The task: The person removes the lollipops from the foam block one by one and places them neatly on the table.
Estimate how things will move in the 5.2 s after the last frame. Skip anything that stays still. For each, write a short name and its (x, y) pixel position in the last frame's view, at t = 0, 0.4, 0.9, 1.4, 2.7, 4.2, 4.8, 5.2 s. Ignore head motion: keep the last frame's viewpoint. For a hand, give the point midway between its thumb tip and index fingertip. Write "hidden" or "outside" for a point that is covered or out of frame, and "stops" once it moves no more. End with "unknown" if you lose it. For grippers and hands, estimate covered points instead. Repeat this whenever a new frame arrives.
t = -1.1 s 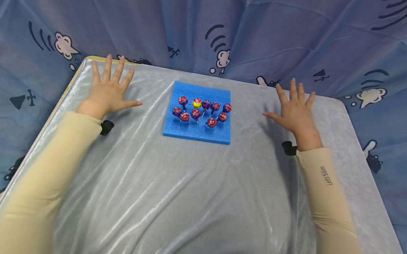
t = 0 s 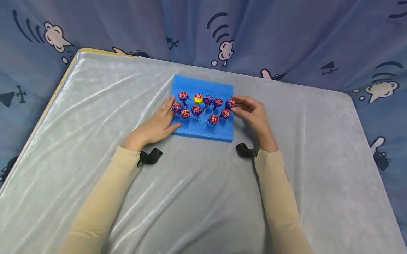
purple wrapped lollipop: (230, 104) (231, 104) (231, 103) (235, 99) (238, 107) stops
right hand: (238, 104) (237, 104) (238, 102) (243, 99) (246, 105) (249, 103) (242, 106) (236, 112)

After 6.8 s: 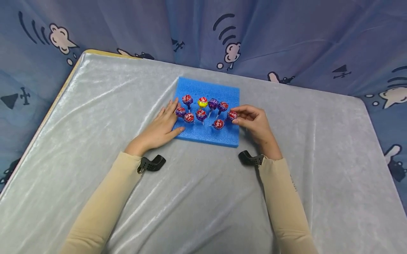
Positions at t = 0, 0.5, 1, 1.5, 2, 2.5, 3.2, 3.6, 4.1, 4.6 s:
purple wrapped lollipop: (232, 116) (236, 112) (257, 106) (257, 111) (251, 111) stops
right hand: (239, 116) (244, 111) (266, 103) (265, 106) (259, 108) (260, 111) (263, 107) (248, 109) (229, 122) (224, 123)

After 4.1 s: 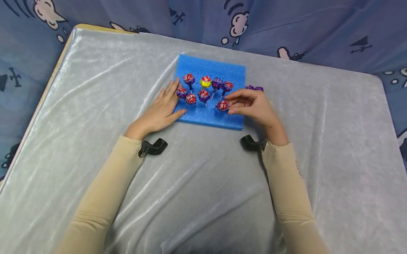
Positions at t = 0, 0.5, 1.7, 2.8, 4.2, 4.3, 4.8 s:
purple wrapped lollipop: (223, 106) (223, 105) (232, 97) (241, 93) (269, 92) stops
right hand: (234, 106) (229, 107) (240, 98) (250, 92) (280, 87) stops

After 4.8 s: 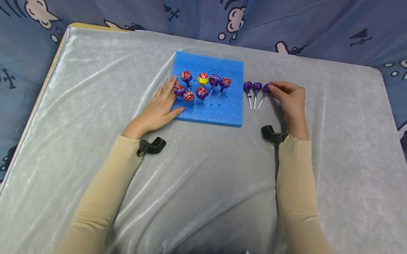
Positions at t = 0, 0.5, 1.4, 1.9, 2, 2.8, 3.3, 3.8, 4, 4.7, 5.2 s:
purple wrapped lollipop: (225, 83) (225, 83) (225, 83) (225, 83) (225, 83) (227, 83) (233, 79) (239, 77) (242, 77) (254, 76) (267, 78)
right hand: (275, 84) (274, 88) (271, 74) (243, 80) (239, 82) (234, 84) (240, 80) (247, 78) (249, 77) (261, 76) (275, 77)

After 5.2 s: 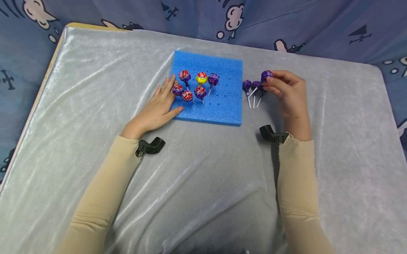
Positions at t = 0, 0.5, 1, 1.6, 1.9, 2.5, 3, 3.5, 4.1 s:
purple wrapped lollipop: (266, 77) (276, 84) (276, 87) (275, 90) (275, 90) (275, 92) stops
right hand: (274, 76) (284, 82) (285, 87) (282, 88) (283, 90) (283, 92) (282, 93) (287, 89) (264, 78)

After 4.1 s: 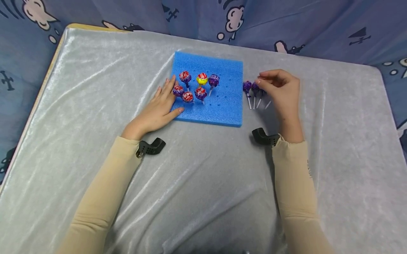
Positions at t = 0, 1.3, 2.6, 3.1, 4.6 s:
purple wrapped lollipop: (214, 80) (213, 81) (239, 78) (285, 81) (283, 99)
right hand: (264, 79) (221, 86) (237, 87) (280, 89) (283, 105)

